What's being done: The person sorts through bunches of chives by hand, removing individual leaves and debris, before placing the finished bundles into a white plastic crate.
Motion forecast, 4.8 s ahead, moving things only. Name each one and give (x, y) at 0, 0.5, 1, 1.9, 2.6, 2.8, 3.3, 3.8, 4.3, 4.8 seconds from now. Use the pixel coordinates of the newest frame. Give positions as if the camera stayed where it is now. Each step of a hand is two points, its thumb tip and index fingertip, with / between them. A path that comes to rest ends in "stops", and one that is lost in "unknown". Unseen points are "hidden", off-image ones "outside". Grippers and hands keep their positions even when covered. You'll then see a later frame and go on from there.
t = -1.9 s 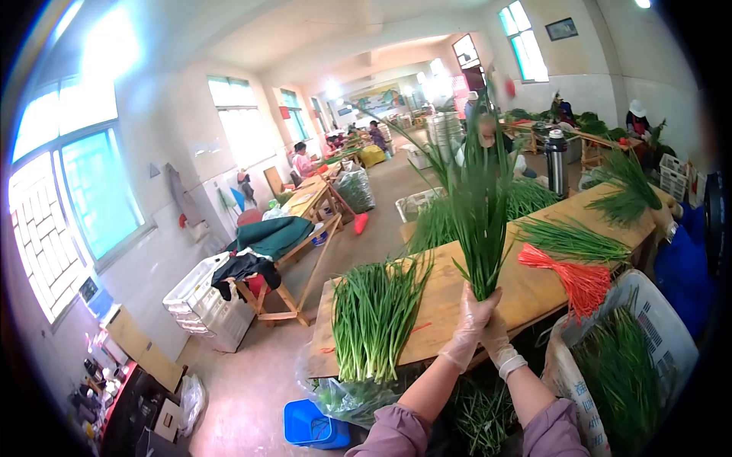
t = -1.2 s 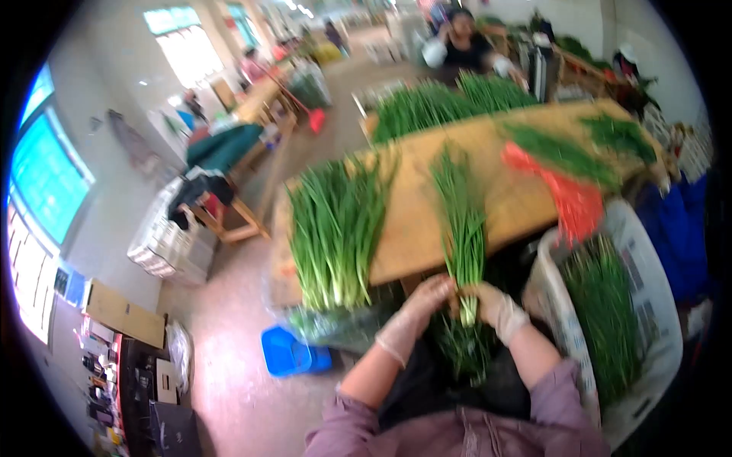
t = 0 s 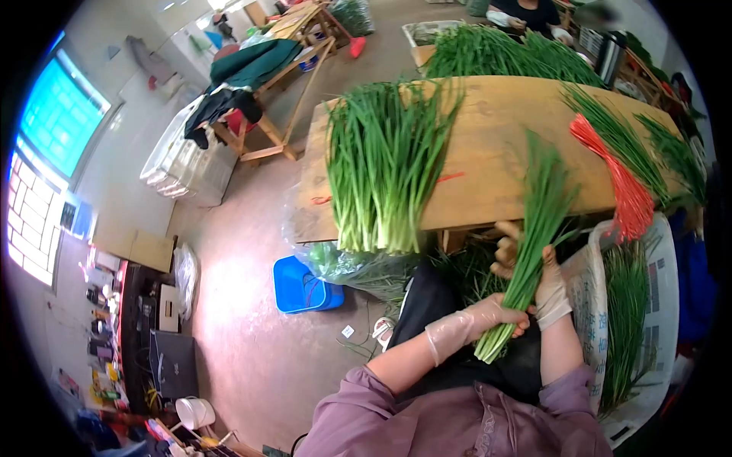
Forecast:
bunch of trimmed chives: (531, 251) (380, 163) (375, 160) (443, 159) hidden hidden hidden hidden hidden hidden
bunch of chives with yellowed leaves: hidden hidden hidden hidden hidden hidden (617, 346) (615, 353) (649, 353) (653, 338)
left hand: (528, 315)/(534, 305) (331, 189)/(324, 171) (351, 191)/(335, 159) (406, 207)/(414, 162) (617, 338)/(628, 331) (621, 344)/(622, 338) (619, 342)/(620, 338) (618, 341)/(620, 339) (631, 392)/(616, 376) (636, 360)/(627, 366)
right hand: (552, 235)/(517, 219) (340, 115)/(330, 123) (337, 128)/(330, 135) (517, 359)/(527, 336) (614, 430)/(616, 426) (612, 415)/(624, 407) (609, 402)/(632, 382) (613, 405)/(623, 396) (632, 402)/(624, 403) (633, 395)/(634, 377)

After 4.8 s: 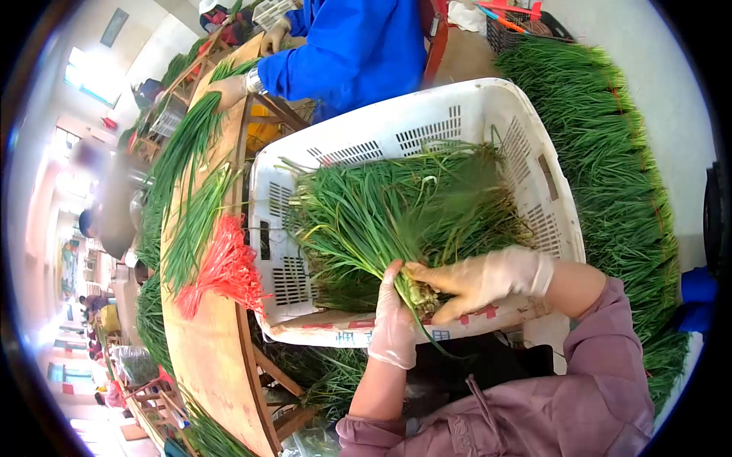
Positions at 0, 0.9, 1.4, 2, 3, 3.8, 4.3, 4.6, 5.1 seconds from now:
bunch of chives with yellowed leaves: (368, 234) (261, 339) (151, 434) (254, 418) (252, 404) (293, 400) (284, 421) (274, 439) (316, 401)
left hand: (402, 258)/(417, 257) (259, 419)/(294, 367) outside/(184, 435) (307, 434)/(309, 422) (283, 437)/(268, 421) (330, 402)/(300, 394) (330, 420)/(277, 421) (338, 404)/(340, 398) (318, 455)/(310, 430)
right hand: (446, 297)/(430, 256) (361, 233)/(357, 214) (253, 405)/(255, 408) (275, 427)/(272, 411) (307, 417)/(287, 399) (291, 426)/(279, 416) (255, 432)/(255, 425) outside/(207, 456) (192, 398)/(212, 396)

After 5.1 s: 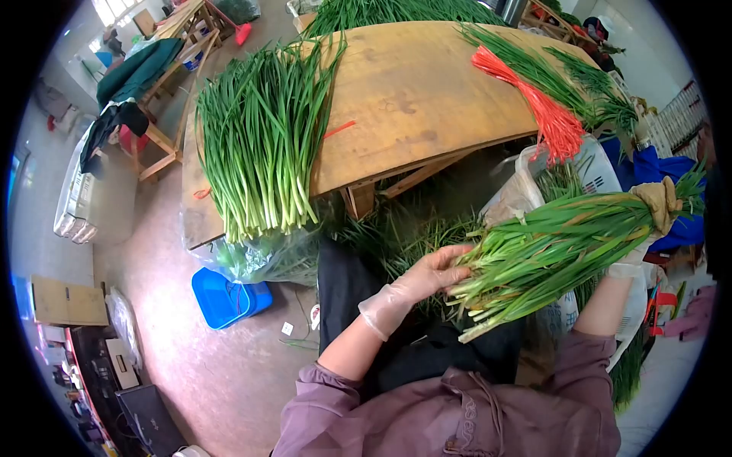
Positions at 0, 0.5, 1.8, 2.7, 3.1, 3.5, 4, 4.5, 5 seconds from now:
bunch of chives with yellowed leaves: (563, 246) (579, 254) (568, 247) (564, 223) (549, 221) (554, 203) (551, 222) (566, 203) (561, 210)
left hand: (465, 265)/(472, 239) (437, 237)/(435, 226) (468, 202)/(477, 209) (496, 253)/(497, 236) (457, 269)/(461, 261) (450, 233)/(435, 210) (444, 228)/(445, 240) (491, 220)/(491, 207) (493, 229)/(494, 223)
right hand: (679, 198)/(670, 204) (679, 223)/(672, 228) (680, 199)/(672, 206) (649, 170)/(645, 155) (638, 168)/(631, 154) (640, 167)/(635, 156) (641, 165)/(635, 149) (658, 160)/(654, 146) (649, 160)/(643, 142)

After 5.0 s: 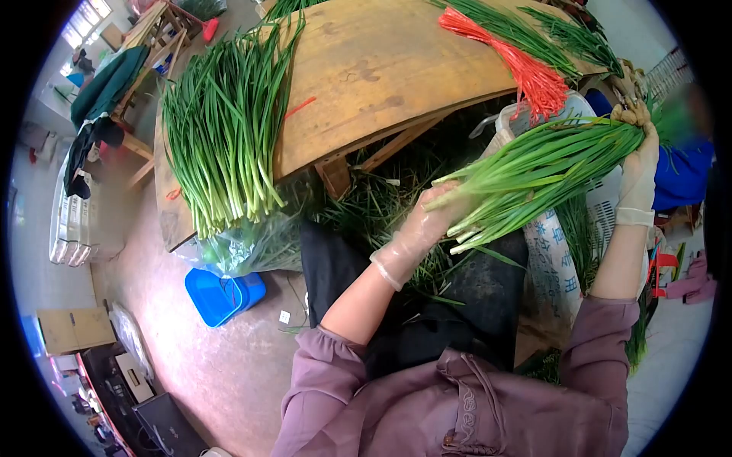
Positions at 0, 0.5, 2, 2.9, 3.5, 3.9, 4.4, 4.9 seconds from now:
bunch of chives with yellowed leaves: (549, 169) (554, 167) (541, 189) (537, 163) (545, 160) (535, 173) (533, 177) (546, 166)
left hand: (473, 194)/(475, 188) (419, 200)/(418, 197) (402, 189)/(412, 195) (365, 207)/(374, 215) (407, 214)/(413, 213) (436, 199)/(440, 196) (453, 218)/(448, 210) (429, 210)/(426, 197)
right hand: (642, 112)/(633, 94) (655, 116)/(652, 92) (635, 117)/(628, 100) (636, 118)/(629, 107) (639, 119)/(633, 110) (625, 116)/(614, 105) (625, 114)/(613, 103) (650, 121)/(645, 103)

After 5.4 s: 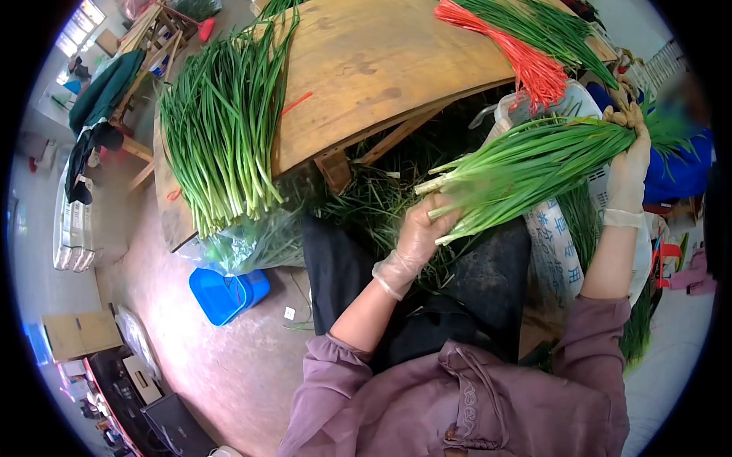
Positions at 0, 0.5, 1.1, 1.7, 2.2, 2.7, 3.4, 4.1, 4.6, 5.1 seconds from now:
bunch of chives with yellowed leaves: (538, 163) (529, 149) (538, 128) (525, 127) (531, 117) (521, 129) (534, 128) (598, 229) (607, 228) (606, 230)
left hand: (459, 214)/(459, 200) (437, 209)/(435, 205) (471, 188)/(472, 185) (478, 189)/(479, 168) (436, 213)/(412, 187) (452, 198)/(448, 190) (440, 156)/(453, 150) (486, 228)/(493, 228) (476, 241)/(459, 191) (412, 230)/(399, 216)
right hand: (634, 108)/(626, 96) (621, 88)/(613, 73) (630, 78)/(629, 81) (621, 68)/(616, 65) (622, 58)/(618, 59) (612, 57)/(606, 56) (636, 46)/(621, 34) (705, 205)/(698, 209) unknown

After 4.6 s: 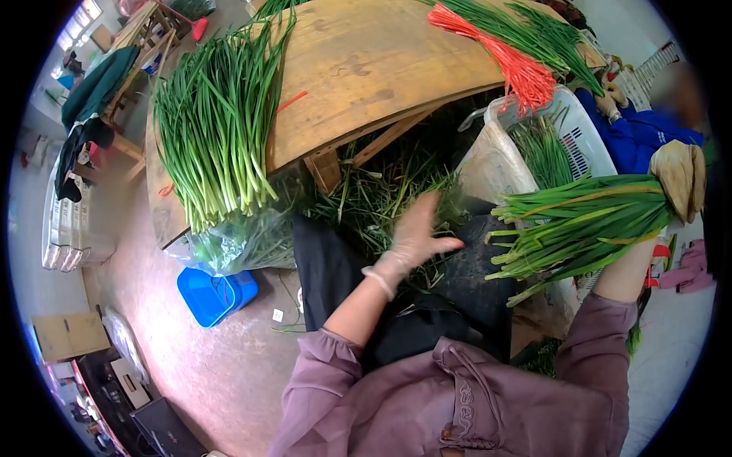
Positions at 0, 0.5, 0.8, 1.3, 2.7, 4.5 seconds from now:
bunch of chives with yellowed leaves: (595, 223) (594, 224) (585, 220) (569, 201) (576, 192) (411, 250)
left hand: (466, 239)/(450, 190) (402, 229)/(389, 216) (511, 225)/(511, 187) (427, 181)/(438, 187) (477, 239)/(480, 234) (381, 236)/(390, 245)
right hand: (698, 200)/(695, 208) (700, 205)/(695, 214) (694, 193)/(688, 201) (667, 138)/(660, 143) (671, 130)/(665, 134) (382, 305)/(379, 300)

